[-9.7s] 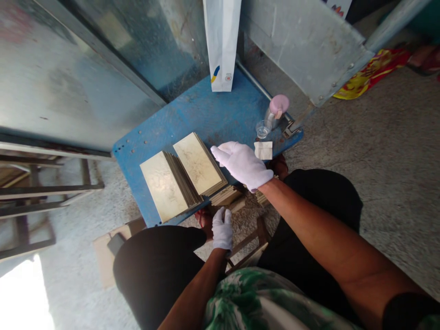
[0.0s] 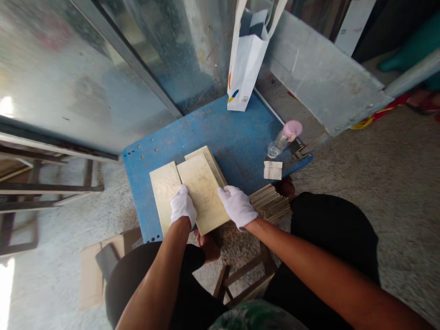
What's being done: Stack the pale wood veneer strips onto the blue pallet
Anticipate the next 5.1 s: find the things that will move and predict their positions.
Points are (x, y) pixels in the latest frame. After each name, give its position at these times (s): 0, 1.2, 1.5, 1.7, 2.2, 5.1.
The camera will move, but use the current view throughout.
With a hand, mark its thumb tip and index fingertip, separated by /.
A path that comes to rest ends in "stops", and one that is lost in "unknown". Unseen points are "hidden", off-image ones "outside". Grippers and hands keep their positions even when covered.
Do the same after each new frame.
pale wood veneer strip: (204, 192) (205, 176) stops
left hand: (187, 187)/(190, 189) (190, 174)/(193, 172) (194, 177)/(192, 173) (195, 181)/(193, 175) (196, 177)/(200, 176) (230, 228)/(228, 226)
right hand: (219, 189)/(220, 195) (221, 194)/(223, 194) (222, 192)/(223, 193) (223, 190)/(223, 194) (226, 195)/(229, 192) (243, 215)/(247, 211)

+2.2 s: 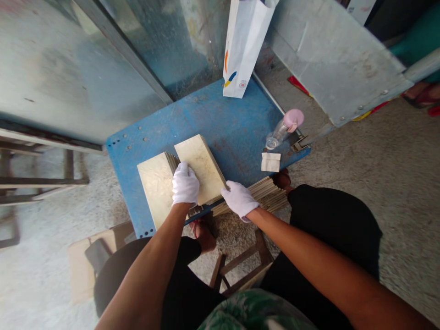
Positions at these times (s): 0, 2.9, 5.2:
pale wood veneer strip: hidden (228, 211) (207, 183)
left hand: (189, 169)/(194, 169) (226, 220)/(224, 219) (209, 173)/(193, 179)
right hand: (222, 188)/(225, 185) (240, 208)/(244, 204) (210, 187)/(215, 192)

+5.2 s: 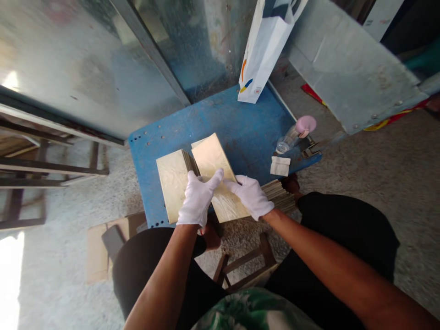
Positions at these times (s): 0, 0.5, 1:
pale wood veneer strip: (220, 178) (214, 182) (209, 166)
right hand: (223, 182)/(226, 188) (212, 189)/(216, 193) (224, 200)/(228, 207)

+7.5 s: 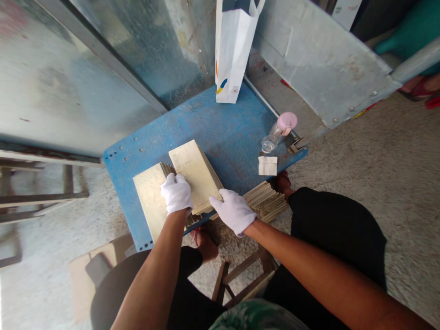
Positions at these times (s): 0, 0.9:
left hand: (180, 176)/(183, 181) (197, 200)/(183, 193)

